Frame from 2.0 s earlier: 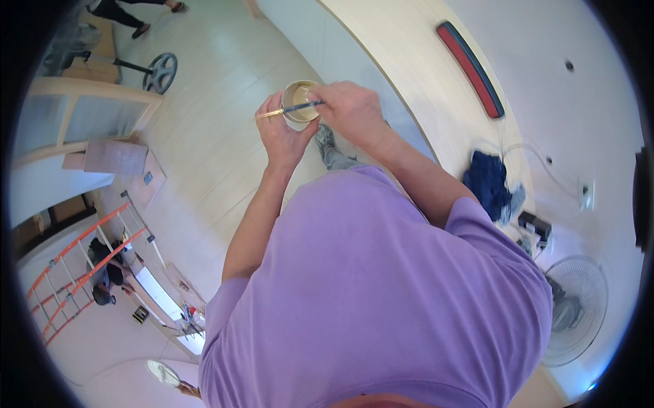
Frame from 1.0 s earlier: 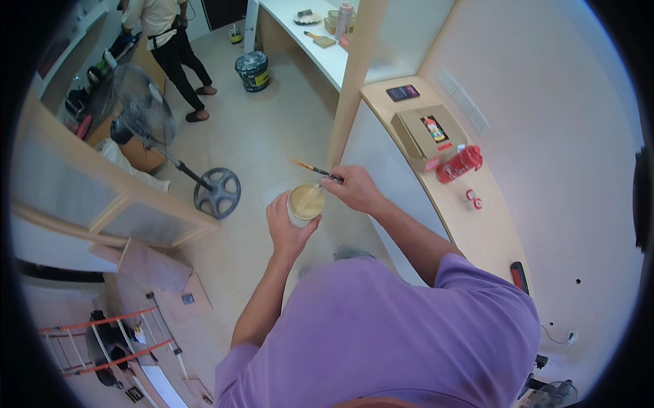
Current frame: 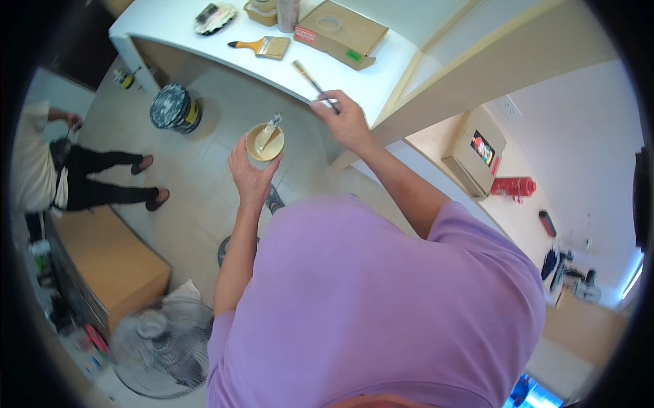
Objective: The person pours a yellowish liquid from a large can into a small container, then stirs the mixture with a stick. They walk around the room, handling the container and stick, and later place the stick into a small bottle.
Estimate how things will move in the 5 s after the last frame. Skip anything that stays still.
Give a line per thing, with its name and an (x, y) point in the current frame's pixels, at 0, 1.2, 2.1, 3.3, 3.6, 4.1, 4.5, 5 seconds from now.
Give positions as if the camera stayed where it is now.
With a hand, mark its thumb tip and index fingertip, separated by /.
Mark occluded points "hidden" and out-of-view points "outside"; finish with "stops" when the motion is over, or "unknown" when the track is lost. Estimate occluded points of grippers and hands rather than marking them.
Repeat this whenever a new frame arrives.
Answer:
small cup of yellowish paint: (265, 144) (312, 69) (312, 69) (275, 68) (202, 63) (104, 109) (75, 131) (65, 114)
flat stirring stick: (269, 131) (324, 73) (324, 73) (287, 64) (208, 54) (104, 102) (75, 127) (66, 111)
thin black-handled paintbrush: (316, 86) (347, 59) (328, 20) (328, 21) (328, 21) (328, 21) hidden hidden
left hand: (279, 159)/(249, 135) (305, 94)/(308, 60) (263, 67)/(268, 55) (273, 88)/(275, 59) (212, 80)/(199, 59) (116, 115)/(100, 113) (84, 132)/(72, 137) (71, 115)/(63, 119)
right hand: (313, 107)/(319, 104) (349, 96)/(353, 98) (339, 41)/(343, 42) (306, 182)/(310, 187) (309, 187)/(314, 191) (243, 132)/(250, 134) (150, 94)/(159, 99) (111, 86)/(117, 86)

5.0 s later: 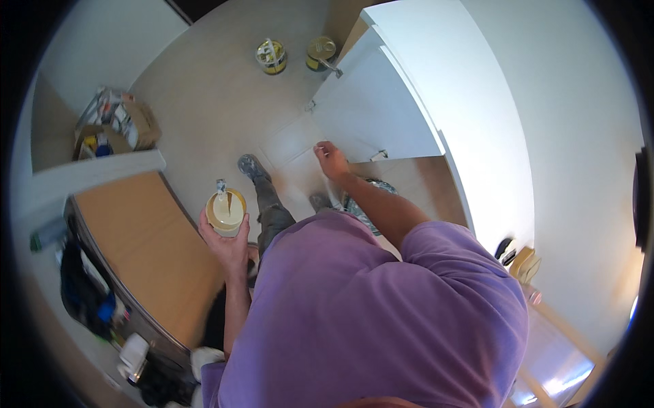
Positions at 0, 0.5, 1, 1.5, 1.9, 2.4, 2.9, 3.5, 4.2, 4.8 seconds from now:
small cup of yellowish paint: (226, 211) (190, 109) (234, 67) (229, 84) (221, 79) (223, 65) (245, 49) (242, 50) (238, 50) (234, 53)
flat stirring stick: (223, 197) (195, 99) (238, 64) (234, 81) (227, 76) (228, 61) (250, 44) (246, 44) (242, 44) (239, 48)
green and yellow can with gold top: (321, 53) (321, 53) (321, 53) (323, 60) (304, 53) (278, 42) (266, 43) (255, 38) (247, 42) (241, 42)
left hand: (247, 217)/(207, 206) (204, 122)/(178, 103) (240, 78)/(225, 62) (232, 93)/(223, 76) (225, 88)/(215, 72) (228, 75)/(217, 61) (249, 60)/(241, 45) (246, 62)/(237, 46) (243, 61)/(234, 46) (240, 64)/(230, 49)
right hand: (316, 148)/(320, 146) (294, 62)/(301, 66) (249, 82)/(253, 76) (318, 61)/(331, 64) (305, 69)/(314, 64) (284, 56)/(288, 50) (269, 53)/(271, 45) (254, 50)/(256, 40) (244, 54)/(246, 44) (240, 51)/(240, 48)

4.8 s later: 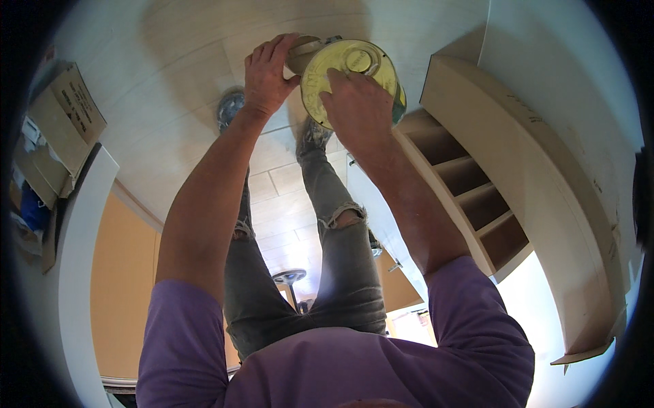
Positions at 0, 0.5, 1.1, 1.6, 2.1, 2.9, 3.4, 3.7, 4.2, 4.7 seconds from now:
small cup of yellowish paint: (304, 54) (301, 50) (298, 48) (295, 46) (293, 46) (291, 45) (291, 47) (311, 58) (311, 76) (305, 105)
flat stirring stick: (319, 45) (316, 41) (313, 37) (309, 35) (306, 35) (303, 34) (305, 36) (326, 48) (323, 65) (319, 90)
green and yellow can with gold top: (353, 86) (350, 84) (349, 83) (344, 83) (343, 84) (344, 84) (345, 87) (359, 101) (398, 115) (400, 118)
left hand: (300, 75)/(295, 33) (297, 70)/(292, 30) (298, 67)/(287, 28) (295, 66)/(283, 28) (293, 66)/(281, 28) (289, 65)/(279, 27) (291, 66)/(281, 29) (307, 77)/(300, 36) (313, 96)/(303, 53) (309, 125)/(293, 83)
right hand: (333, 95)/(337, 87) (319, 90)/(328, 85) (322, 93)/(324, 88) (316, 89)/(320, 87) (311, 92)/(314, 88) (297, 80)/(311, 88) (304, 86)/(315, 92) (338, 106)/(346, 108) (404, 137)/(408, 138) (409, 139)/(405, 124)

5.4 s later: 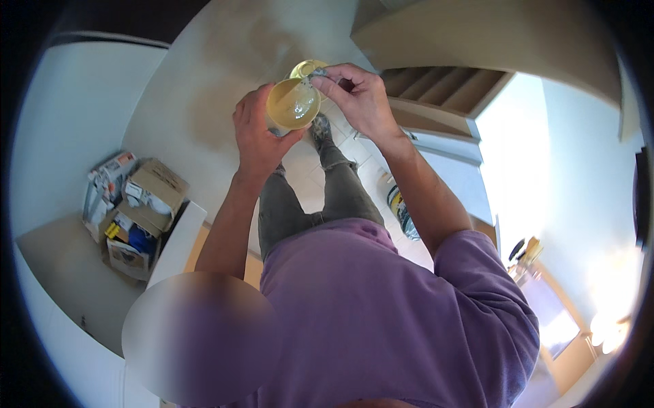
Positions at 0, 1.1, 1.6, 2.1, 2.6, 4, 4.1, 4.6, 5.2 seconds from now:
small cup of yellowish paint: (293, 105) (348, 140) (353, 128) (358, 129) (355, 129) (355, 145) (355, 146) (366, 148) (366, 141)
flat stirring stick: (307, 90) (364, 149) (372, 141) (390, 127) (375, 143) (392, 150) (392, 160) (400, 154) (393, 155)
left hand: (304, 124)/(276, 84) (347, 165)/(339, 110) (351, 155)/(343, 98) (354, 153)/(347, 95) (355, 157)/(348, 99) (353, 168)/(345, 120) (355, 169)/(348, 119) (362, 170)/(361, 120) (361, 164)/(358, 113)
right hand: (317, 84)/(320, 78) (392, 150)/(396, 157) (402, 145)/(408, 147) (411, 136)/(417, 139) (406, 145)/(411, 147) (411, 153)/(421, 148) (411, 164)/(420, 158) (422, 158)/(432, 155) (417, 159)/(423, 157)

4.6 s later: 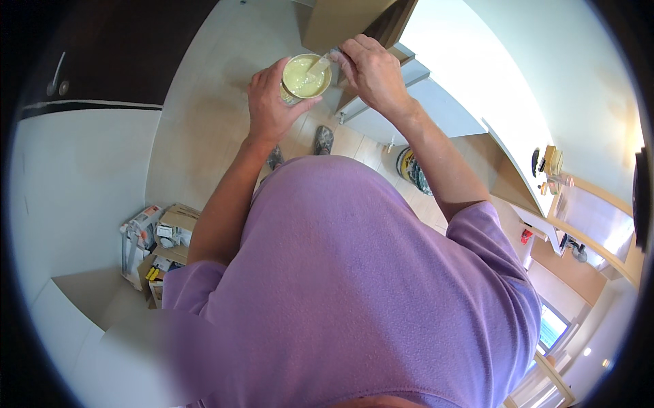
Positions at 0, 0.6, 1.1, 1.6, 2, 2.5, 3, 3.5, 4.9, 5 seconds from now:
flat stirring stick: (322, 64) (322, 70) (317, 75) (312, 58) (312, 56) (310, 76) (322, 65) (320, 56) (322, 67) (325, 56)
right hand: (335, 58)/(345, 56) (337, 64)/(345, 64) (330, 66)/(338, 66) (331, 55)/(338, 58) (328, 52)/(336, 55) (328, 68)/(337, 71) (338, 60)/(346, 68) (333, 53)/(341, 63) (329, 64)/(338, 71) (332, 55)/(340, 63)

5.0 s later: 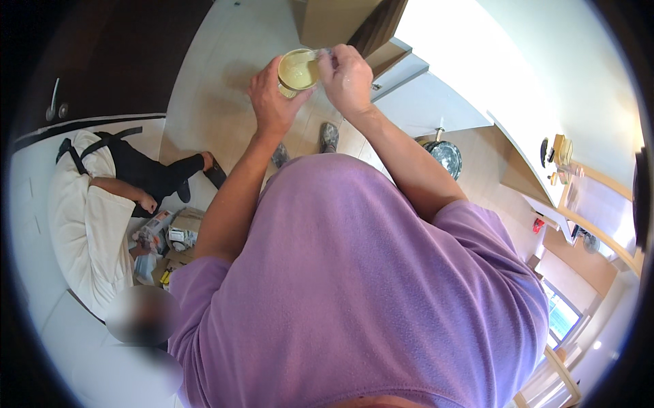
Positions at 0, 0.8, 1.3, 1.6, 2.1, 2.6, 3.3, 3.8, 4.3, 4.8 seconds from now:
small cup of yellowish paint: (299, 71) (306, 60) (313, 62) (318, 66) (323, 68) (323, 67) (324, 62) (327, 63) (333, 62) (334, 66)
flat stirring stick: (315, 56) (318, 59) (330, 47) (335, 65) (339, 56) (338, 56) (347, 48) (346, 56) (348, 51) (354, 55)
left hand: (311, 88)/(282, 57) (318, 78)/(290, 45) (324, 81)/(297, 47) (329, 84)/(302, 49) (330, 87)/(308, 49) (331, 86)/(308, 49) (334, 83)/(313, 44) (336, 83)/(315, 43) (342, 84)/(322, 42) (341, 87)/(322, 47)
right hand: (321, 54)/(331, 61) (326, 56)/(336, 60) (338, 47)/(344, 42) (344, 64)/(350, 61) (351, 48)/(356, 45) (353, 50)/(360, 52) (360, 44)/(367, 47) (358, 54)/(363, 58) (360, 47)/(366, 53) (369, 50)/(375, 55)

